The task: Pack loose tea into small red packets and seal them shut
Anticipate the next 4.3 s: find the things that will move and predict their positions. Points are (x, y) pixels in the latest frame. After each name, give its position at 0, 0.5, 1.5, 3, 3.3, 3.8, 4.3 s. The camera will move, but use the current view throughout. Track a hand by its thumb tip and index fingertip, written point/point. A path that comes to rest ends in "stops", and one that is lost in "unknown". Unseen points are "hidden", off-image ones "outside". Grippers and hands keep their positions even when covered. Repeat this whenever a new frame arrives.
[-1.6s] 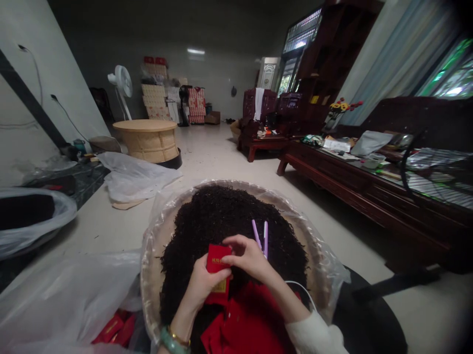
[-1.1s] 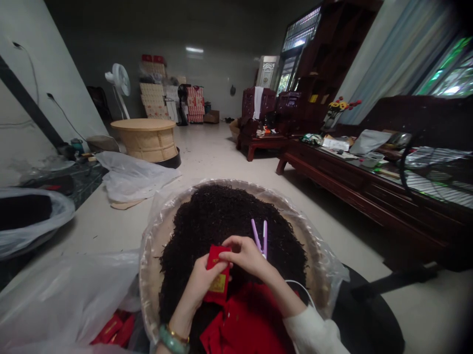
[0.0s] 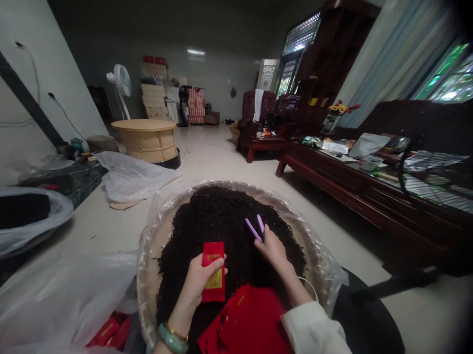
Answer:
red tea packet with gold label: (214, 271) (216, 277) (213, 278) (215, 272) (214, 270) (215, 276) (187, 240)
purple handheld heat sealer: (259, 236) (229, 251) (229, 253) (228, 247) (236, 236) (243, 250) (243, 250)
left hand: (227, 257)/(221, 253) (231, 264)/(224, 260) (215, 245)/(218, 245) (227, 261)/(225, 256) (224, 260)/(222, 252) (219, 246)/(220, 252) unknown
right hand: (258, 241)/(262, 226) (229, 259)/(224, 252) (224, 260)/(217, 254) (228, 253)/(224, 251) (236, 244)/(232, 238) (219, 249)/(222, 254) (218, 227)/(214, 227)

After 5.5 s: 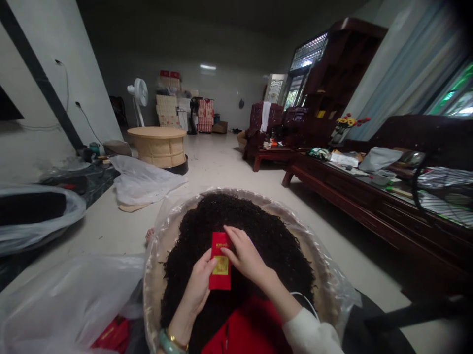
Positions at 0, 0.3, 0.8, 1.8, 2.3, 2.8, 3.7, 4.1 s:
red tea packet with gold label: (220, 261) (220, 267) (212, 279) (222, 259) (218, 266) (207, 262) (191, 258) (193, 258)
left hand: (221, 258)/(223, 245) (222, 259)/(222, 247) (217, 263)/(219, 262) (213, 270)/(224, 246) (207, 270)/(220, 250) (196, 270)/(205, 249) (192, 259)/(185, 245) (194, 260)/(188, 244)
right hand: (226, 249)/(222, 227) (226, 247)/(223, 246) (226, 265)/(221, 274) (222, 253)/(212, 262) unknown

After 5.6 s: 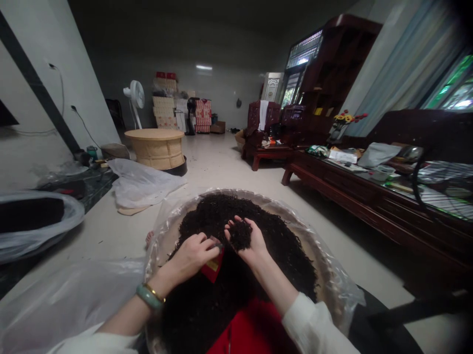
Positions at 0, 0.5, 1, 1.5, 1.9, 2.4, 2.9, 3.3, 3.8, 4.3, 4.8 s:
red tea packet with gold label: (213, 264) (215, 270) (214, 263) (214, 275) (219, 267) (215, 272) (216, 278) (214, 274) (212, 276) (206, 262) (201, 266)
handful of loose tea leaves: (240, 235) (230, 229) (225, 239) hidden hidden hidden hidden hidden hidden hidden hidden
left hand: (213, 251)/(217, 256) (222, 249)/(223, 252) (221, 246)/(221, 247) (226, 249)/(223, 251) (226, 246)/(224, 249) (222, 240)/(221, 244) (229, 247)/(227, 253) (217, 243)/(215, 255) (220, 262)/(209, 265) (215, 264)/(204, 243) (212, 270)/(198, 252)
right hand: (241, 218)/(237, 217) (233, 209)/(227, 211) (222, 223)/(213, 228) (219, 236)/(214, 242) (224, 252)/(218, 246) (221, 256)/(221, 246) (220, 271)/(222, 267) (217, 275)/(217, 272) (217, 272)/(221, 273) (207, 254)/(204, 267) (207, 220)/(209, 206)

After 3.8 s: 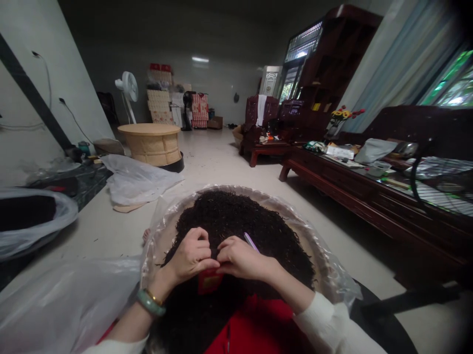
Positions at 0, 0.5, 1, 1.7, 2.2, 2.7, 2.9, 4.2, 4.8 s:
red tea packet with gold label: (211, 275) (205, 260) (199, 265) (199, 269) (210, 273) (217, 278) (219, 277) (215, 278) (215, 279)
left hand: (219, 262)/(207, 264) (213, 262)/(202, 241) (210, 268)/(196, 250) (212, 271)/(200, 252) (216, 278)/(206, 257) (221, 279)/(215, 260) (221, 278)/(216, 259) (221, 289)/(213, 261) (227, 289)/(223, 279)
right hand: (216, 271)/(220, 272) (205, 253)/(202, 265) (205, 217)/(207, 203) (219, 244)/(210, 231) (229, 267)/(220, 256) (228, 274)/(219, 264) (225, 277)/(212, 263) (225, 270)/(217, 274) (221, 280)/(212, 266)

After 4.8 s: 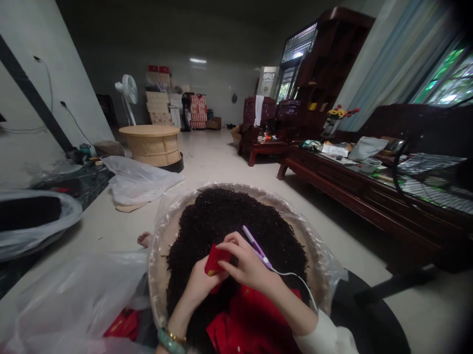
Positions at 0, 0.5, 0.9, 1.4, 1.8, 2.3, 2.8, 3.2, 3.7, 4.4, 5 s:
red tea packet with gold label: (217, 264) (218, 268) (221, 270) (224, 272) (214, 274) (217, 278) (215, 271) (216, 275) (221, 271) (220, 281) (223, 277)
left hand: (227, 273)/(224, 265) (230, 278)/(227, 268) (232, 278)/(227, 272) (231, 285)/(231, 275) (225, 279)/(223, 266) (230, 278)/(226, 263) (217, 248)/(218, 252) (221, 255)/(221, 257) (221, 258)/(221, 247) (216, 286)/(215, 279) (214, 278)/(221, 278)
right hand: (222, 263)/(213, 251) (226, 255)/(220, 250) (222, 278)/(223, 264) (226, 266)/(221, 261) (230, 244)/(225, 236) (222, 264)/(223, 266) (223, 252)/(225, 244) (224, 261)/(223, 249) (229, 256)/(227, 254) (226, 278)/(235, 279) (223, 280)/(226, 274)

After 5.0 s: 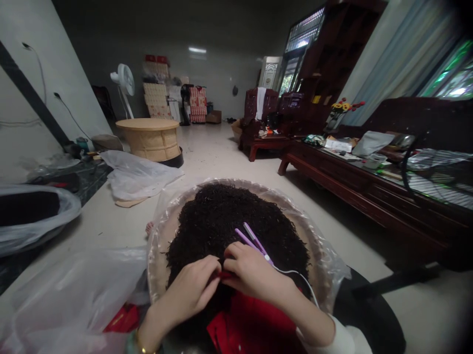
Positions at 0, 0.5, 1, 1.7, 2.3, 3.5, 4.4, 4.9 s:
left hand: (214, 277)/(221, 277) (221, 249)/(219, 246) (228, 253)/(227, 250) (228, 258)/(233, 258) (225, 251)/(225, 256) (235, 255)/(236, 260) (246, 272)/(241, 264) (236, 257)/(232, 252)
right hand: (223, 279)/(226, 273) (225, 256)/(235, 254) (230, 251)/(234, 257) (229, 258)/(238, 257) (229, 263)/(235, 257) (232, 256)/(234, 251) (219, 252)/(227, 256) (248, 241)/(250, 228)

